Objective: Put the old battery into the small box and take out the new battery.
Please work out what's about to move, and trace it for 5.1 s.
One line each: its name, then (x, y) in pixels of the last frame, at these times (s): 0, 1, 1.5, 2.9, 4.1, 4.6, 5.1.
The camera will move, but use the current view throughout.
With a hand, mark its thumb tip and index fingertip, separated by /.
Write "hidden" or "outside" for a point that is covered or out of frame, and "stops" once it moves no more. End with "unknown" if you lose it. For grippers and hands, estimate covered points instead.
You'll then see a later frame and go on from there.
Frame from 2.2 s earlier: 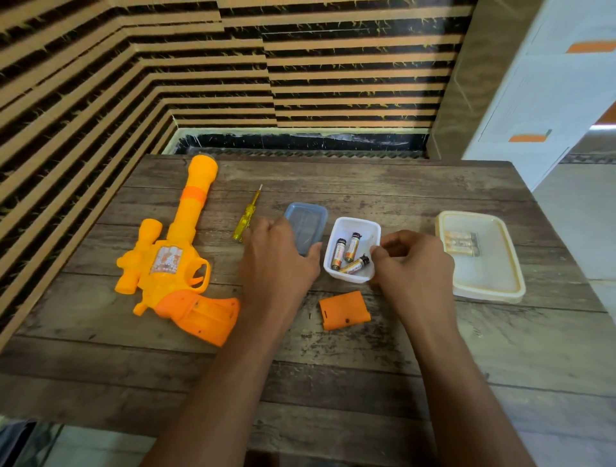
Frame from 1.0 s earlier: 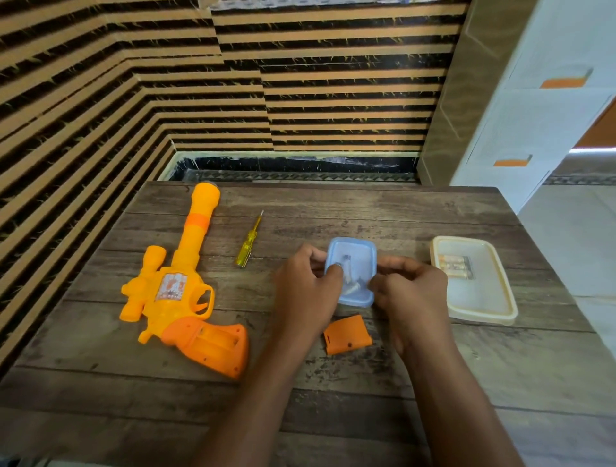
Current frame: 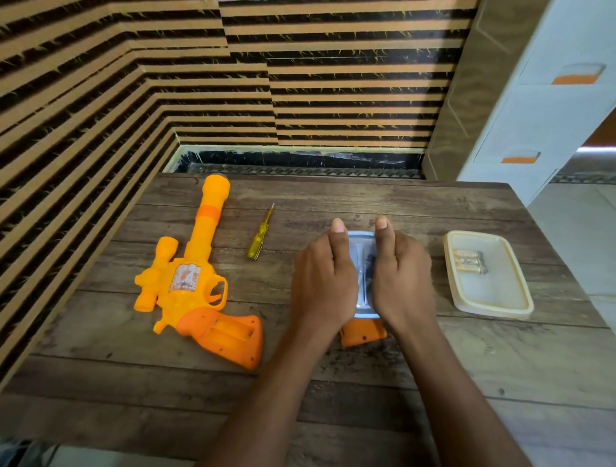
small blue lid: (362, 272) (375, 231) stops
small plastic box with old batteries: (362, 279) (375, 237) stops
large white plastic box: (487, 276) (487, 276) (482, 260) (297, 238) (305, 247) (332, 256) (345, 253)
translucent beige lid: (488, 271) (488, 271) (483, 251) (304, 212) (322, 213) (427, 200) (433, 232)
AA battery: hidden hidden hidden hidden (301, 254) (329, 264) (344, 257)
AA battery: hidden hidden hidden hidden (301, 233) (332, 248) (344, 246)
AA battery: hidden hidden hidden hidden (302, 223) (336, 239) (348, 237)
left hand: (337, 220)/(346, 266) (364, 260)/(357, 233) (373, 252)/(363, 228) (280, 205)/(304, 212) (283, 209)/(320, 222) (316, 224)/(352, 231) (324, 220)/(371, 235)
right hand: (384, 218)/(380, 264) (394, 244)/(389, 246) (452, 284)/(460, 259) (324, 254)/(323, 235) (393, 267)/(358, 227) (480, 238)/(471, 221) (449, 269)/(435, 245)

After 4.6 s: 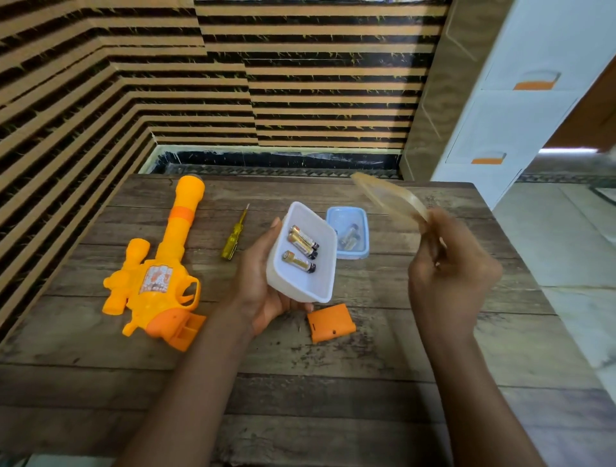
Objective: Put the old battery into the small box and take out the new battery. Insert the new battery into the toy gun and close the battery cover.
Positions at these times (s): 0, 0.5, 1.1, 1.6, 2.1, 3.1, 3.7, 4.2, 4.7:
orange toy gun: (162, 285) (162, 285) (162, 285) (162, 285) (162, 285) (162, 285) (162, 285) (169, 280) (172, 266)
large white plastic box: (303, 254) (316, 251) (417, 255) (402, 279) (412, 292) (451, 294) stops
translucent beige lid: (391, 199) (401, 230) stops
AA battery: (298, 262) (313, 255) (401, 275) (470, 291) (458, 307) hidden (262, 290) (244, 299) (260, 296)
AA battery: (301, 246) (313, 245) (408, 258) (484, 268) (454, 270) hidden hidden hidden hidden
AA battery: (305, 238) (317, 236) hidden hidden hidden hidden (225, 289) (211, 307) (225, 311)
left hand: (284, 224)/(322, 230) (293, 219)/(338, 233) (429, 227)/(412, 227) (402, 240)/(407, 260) (400, 271)/(417, 277) (341, 270)/(353, 270) (191, 290)/(140, 268) (199, 284)/(122, 284) (197, 264)/(138, 260)
right hand: (439, 234)/(430, 219) (415, 264)/(402, 242) (439, 251)/(412, 241) (485, 251)/(486, 252) (460, 248)/(454, 249) (386, 233)/(382, 234) (231, 283)/(233, 297) (221, 296)/(220, 310) (217, 305)/(226, 312)

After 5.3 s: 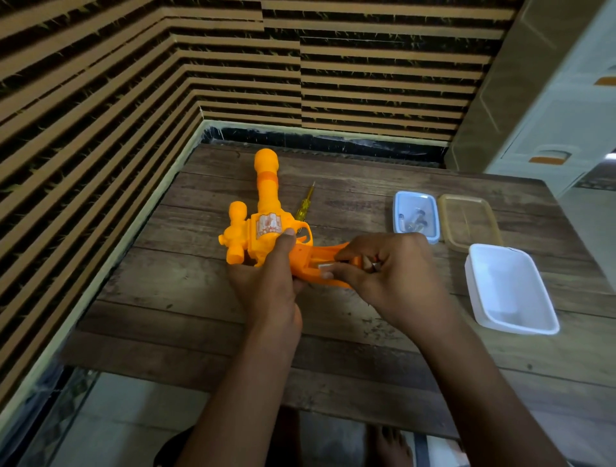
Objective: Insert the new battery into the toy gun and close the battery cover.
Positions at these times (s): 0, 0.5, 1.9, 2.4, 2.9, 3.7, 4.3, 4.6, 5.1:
AA battery: (371, 263) (393, 238) (384, 246) (371, 252) (350, 266) (334, 264) (331, 269) (330, 270) (334, 279)
AA battery: hidden hidden hidden hidden hidden hidden (398, 276) (383, 255) (346, 241)
AA battery: (327, 267) (310, 254) (319, 264) (319, 264) (317, 264) hidden hidden hidden hidden
left hand: (292, 231)/(263, 226) (287, 224)/(268, 223) (300, 227)/(263, 218) (301, 228)/(271, 221) (299, 228)/(269, 220) (298, 229)/(267, 223) (296, 230)/(261, 223) (296, 230)/(261, 224) (304, 238)/(271, 232)
right hand: (325, 266)/(335, 265) (352, 236)/(352, 224) (354, 237)/(347, 245) (344, 250)/(364, 249) (351, 251)/(355, 263) (342, 264)/(365, 283) (399, 266)/(391, 241) (380, 242)/(386, 227) (339, 252)/(345, 229)

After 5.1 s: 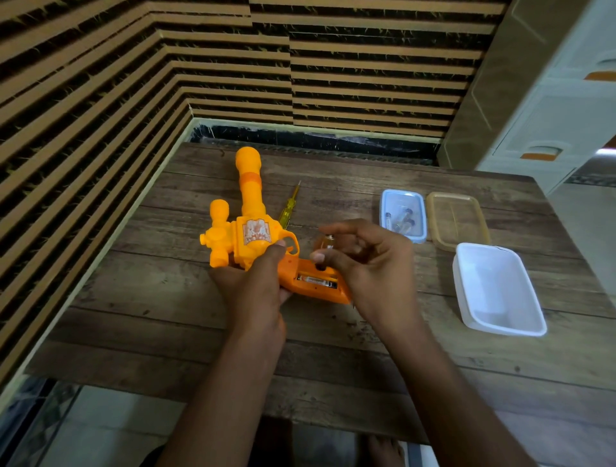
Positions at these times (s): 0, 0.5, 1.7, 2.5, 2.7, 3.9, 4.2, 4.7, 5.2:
AA battery: (318, 281) (316, 280) (320, 285) (323, 285) (325, 286) (322, 290) (327, 291) (312, 289) (315, 285)
AA battery: (327, 243) (317, 257) hidden (323, 278) (324, 280) (324, 285) (328, 284) (315, 281) (317, 276)
left hand: (285, 240)/(252, 233) (280, 237)/(247, 231) (284, 240)/(246, 234) (286, 245)/(245, 241) (287, 244)/(249, 243) (288, 249)/(250, 245) (288, 247)/(250, 246) (280, 248)/(247, 242) (282, 244)/(250, 241)
right hand: (321, 254)/(326, 230) (323, 259)/(310, 248) (310, 268)/(312, 270) (318, 266)/(316, 269) (320, 269)/(314, 265) (328, 264)/(319, 263) (328, 270)/(320, 262) (343, 259)/(333, 255) (388, 311)/(369, 275)

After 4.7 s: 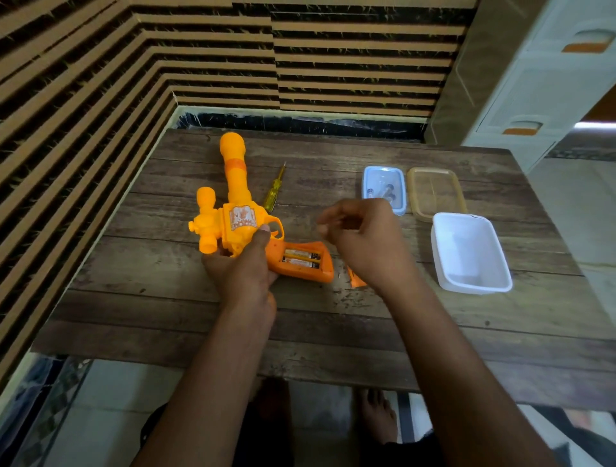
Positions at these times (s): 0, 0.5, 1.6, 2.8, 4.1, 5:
orange battery cover: (356, 278) (366, 268) (325, 244) (289, 244) (283, 241) (290, 246)
left hand: (268, 224)/(236, 221) (269, 221)/(239, 220) (275, 223)/(247, 220) (271, 214)/(256, 212) (264, 221)/(246, 217) (267, 223)/(248, 223)
right hand: (327, 230)/(316, 227) (371, 278)/(353, 246) (320, 264)/(314, 242) (288, 273)/(304, 250) (352, 247)/(335, 241) (349, 254)/(335, 257)

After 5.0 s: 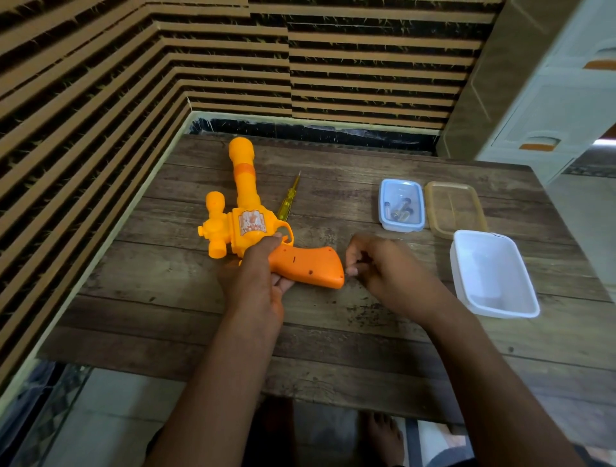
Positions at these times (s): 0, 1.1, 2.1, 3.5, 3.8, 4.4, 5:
orange toy gun: (255, 228) (259, 228) (259, 229) (237, 221) (250, 222) (276, 219) (277, 218)
orange battery cover: (309, 263) (305, 264) (312, 265) (285, 263) (300, 266) (321, 260) (321, 259)
yellow screwdriver: (289, 197) (289, 197) (289, 197) (280, 201) (315, 212) (369, 198) (365, 218)
tiny metal screw: (347, 276) (314, 271) (314, 274) (288, 272) (301, 273) (322, 269) (321, 266)
left hand: (281, 234)/(260, 233) (285, 237)/(266, 230) (287, 236)/(269, 232) (263, 227)/(241, 231) (287, 236)/(264, 232) (309, 235)/(288, 225) (308, 236)/(291, 229)
right hand: (364, 270)/(350, 272) (325, 271)/(315, 270) (320, 268)/(321, 265) (297, 217)/(297, 212) (336, 230)/(329, 223) (373, 195)/(377, 191) (370, 202)/(377, 180)

